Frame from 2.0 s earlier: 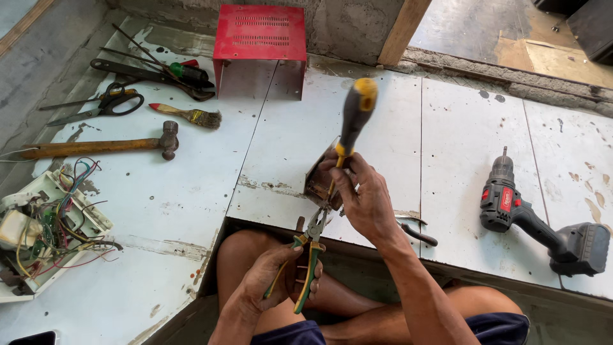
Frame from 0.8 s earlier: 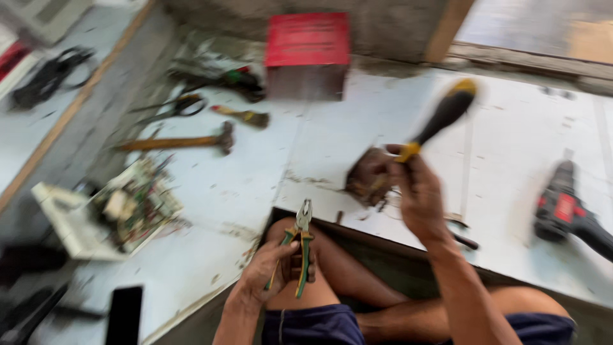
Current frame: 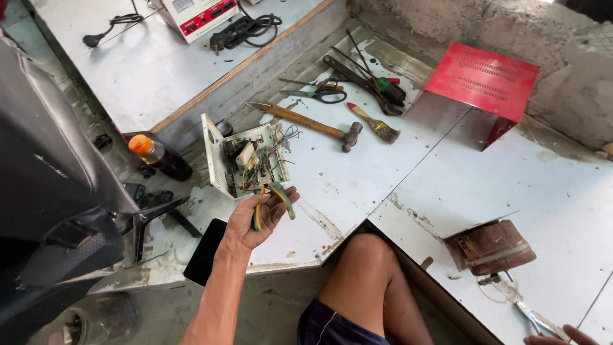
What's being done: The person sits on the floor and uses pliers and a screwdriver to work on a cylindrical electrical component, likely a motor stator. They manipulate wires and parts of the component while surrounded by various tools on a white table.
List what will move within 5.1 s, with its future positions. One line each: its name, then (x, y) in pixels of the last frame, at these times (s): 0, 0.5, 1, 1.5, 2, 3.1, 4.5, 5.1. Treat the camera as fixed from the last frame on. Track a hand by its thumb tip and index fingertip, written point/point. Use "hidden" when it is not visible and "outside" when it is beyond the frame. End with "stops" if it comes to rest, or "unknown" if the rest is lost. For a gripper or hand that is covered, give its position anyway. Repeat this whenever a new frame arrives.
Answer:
black and yellow screwdriver: outside outside (601, 271) (594, 262) (587, 255) (579, 249) (539, 248) (546, 247)
green and yellow combination pliers: (268, 192) (364, 259) (442, 305) (436, 299) (433, 293) (429, 285) stops
left hand: (270, 201)/(283, 191) (363, 276)/(376, 256) (439, 322)/(459, 317) (433, 307)/(454, 317) (432, 297)/(447, 313) (428, 285)/(436, 306) stops

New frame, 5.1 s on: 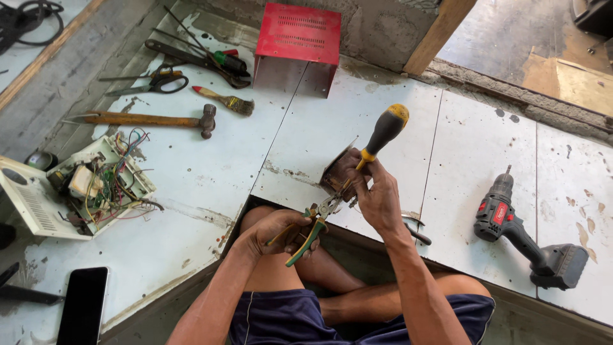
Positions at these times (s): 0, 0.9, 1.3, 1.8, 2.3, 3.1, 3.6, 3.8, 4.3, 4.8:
left hand: (310, 220)/(318, 238) (312, 223)/(322, 236) (313, 219)/(327, 227) (306, 209)/(319, 216) (316, 225)/(330, 234) stops
right hand: (353, 171)/(351, 154) (350, 172)/(352, 162) (352, 170)/(356, 157) (353, 171)/(355, 160) (352, 175)/(348, 166) (355, 174)/(355, 162) (356, 175)/(351, 165) (352, 175)/(357, 166) (354, 173)/(356, 167) (358, 173)/(347, 166)

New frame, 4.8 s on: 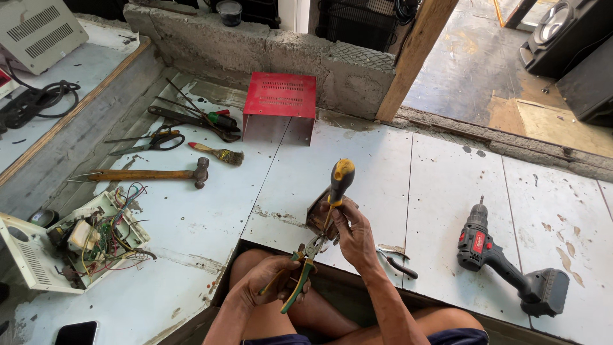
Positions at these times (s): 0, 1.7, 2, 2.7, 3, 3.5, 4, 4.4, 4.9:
right hand: (333, 212)/(323, 206) (324, 212)/(325, 198) (327, 207)/(321, 203) (321, 212)/(320, 203) (323, 208)/(329, 203) (324, 210)/(326, 204) (333, 208)/(326, 200) (333, 206)/(324, 196) (331, 207)/(322, 193)

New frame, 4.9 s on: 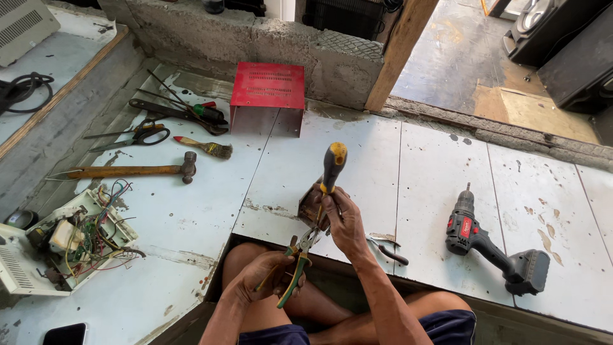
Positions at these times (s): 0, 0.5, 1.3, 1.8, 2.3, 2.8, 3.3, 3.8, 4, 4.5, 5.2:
right hand: (324, 198)/(314, 185) (320, 201)/(317, 192) (321, 202)/(316, 188) (319, 202)/(322, 193) (322, 202)/(329, 195) (316, 206)/(322, 193) (322, 203)/(324, 194) (320, 204)/(323, 197) (326, 206)/(327, 189) (330, 204)/(329, 190) (322, 205)/(323, 191)

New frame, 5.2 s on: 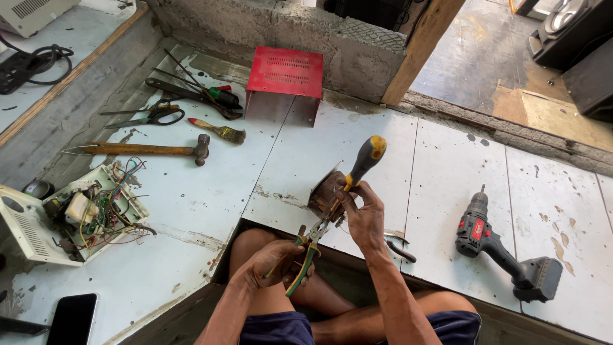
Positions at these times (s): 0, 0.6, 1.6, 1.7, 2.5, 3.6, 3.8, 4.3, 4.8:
black and yellow screwdriver: (352, 178) (351, 177) (351, 173) (351, 172) (353, 177) (359, 172) (362, 172) (381, 166) (411, 163)
green and yellow combination pliers: (305, 248) (305, 248) (304, 247) (304, 247) (306, 248) (306, 251) (306, 252) (303, 258) (298, 260)
left hand: (303, 249)/(317, 255) (304, 248)/(316, 256) (302, 249)/(318, 256) (303, 249)/(317, 255) (303, 249)/(318, 257) (305, 251)/(318, 259) (306, 253)/(319, 261) (304, 257)/(311, 273) (298, 259)/(309, 266)
right hand: (336, 195)/(337, 180) (343, 192)/(336, 186) (344, 189)/(344, 174) (338, 190)/(341, 177) (341, 192)/(337, 183) (346, 187)/(346, 178) (349, 187)/(348, 175) (363, 179)/(364, 171) (388, 172)/(390, 166)

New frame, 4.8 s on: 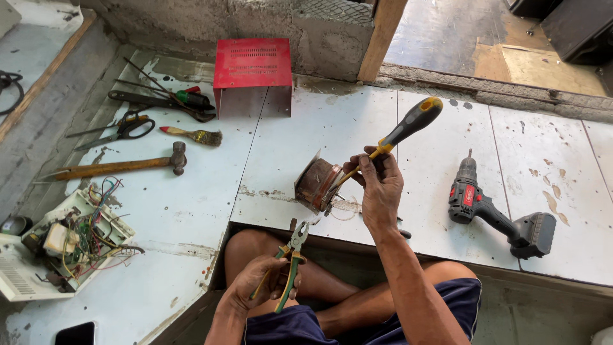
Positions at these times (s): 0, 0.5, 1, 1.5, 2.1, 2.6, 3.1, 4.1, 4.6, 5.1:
black and yellow screwdriver: (386, 145) (412, 153) (403, 181) stops
green and yellow combination pliers: (288, 260) (283, 263) (278, 268) (283, 272) (292, 278) (318, 273) (326, 273) (333, 280) (336, 285) (337, 288)
small metal screw: hidden hidden hidden hidden hidden (344, 232) (356, 232) (362, 246) stops
left hand: (288, 259)/(301, 264) (280, 263)/(296, 266) (272, 265)/(295, 273) (281, 273)/(297, 273) (293, 281)/(306, 278) (320, 279)/(331, 273) (331, 280)/(337, 281) (337, 290)/(340, 292) (342, 296)/(340, 290) (344, 301)/(333, 299)
right hand: (364, 157)/(365, 151) (399, 163)/(394, 159) (404, 192)/(406, 189) (343, 191)/(325, 190) (337, 200)/(335, 196) (351, 234)/(352, 231) (362, 235)/(364, 235) (363, 248)/(375, 251) (365, 254)/(370, 248) (369, 252)/(374, 256)

